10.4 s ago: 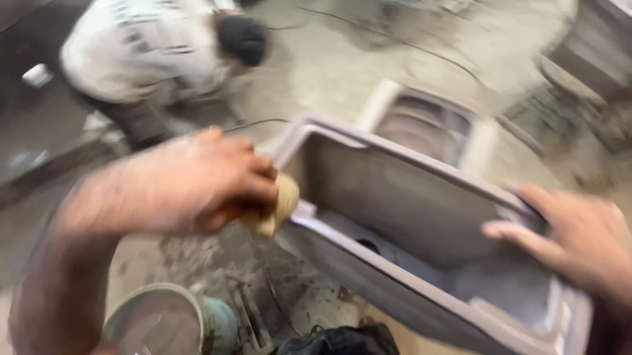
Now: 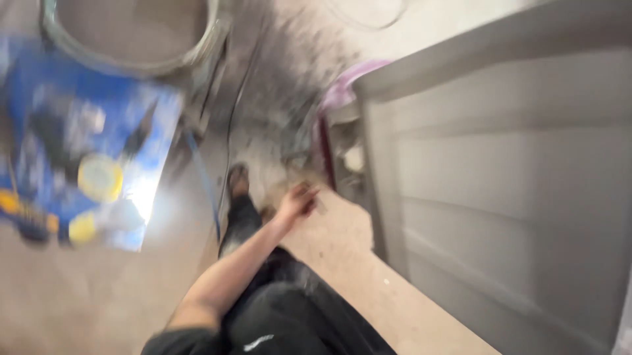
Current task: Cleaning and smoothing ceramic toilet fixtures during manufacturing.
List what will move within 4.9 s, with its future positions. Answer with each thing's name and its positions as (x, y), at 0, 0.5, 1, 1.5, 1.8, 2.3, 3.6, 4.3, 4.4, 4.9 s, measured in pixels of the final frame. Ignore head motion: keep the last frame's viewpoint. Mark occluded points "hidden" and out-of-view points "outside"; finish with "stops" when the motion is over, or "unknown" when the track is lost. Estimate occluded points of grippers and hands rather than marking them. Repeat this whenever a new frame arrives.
grey ceramic one-piece toilet: (504, 187) (564, 178) (594, 185) (475, 196) (442, 197) (455, 188) (450, 183) (447, 185) (446, 184) (438, 183)
small metal scraper blade: hidden hidden hidden outside (630, 309) (560, 199) (551, 197) (538, 197) (534, 198) (596, 288)

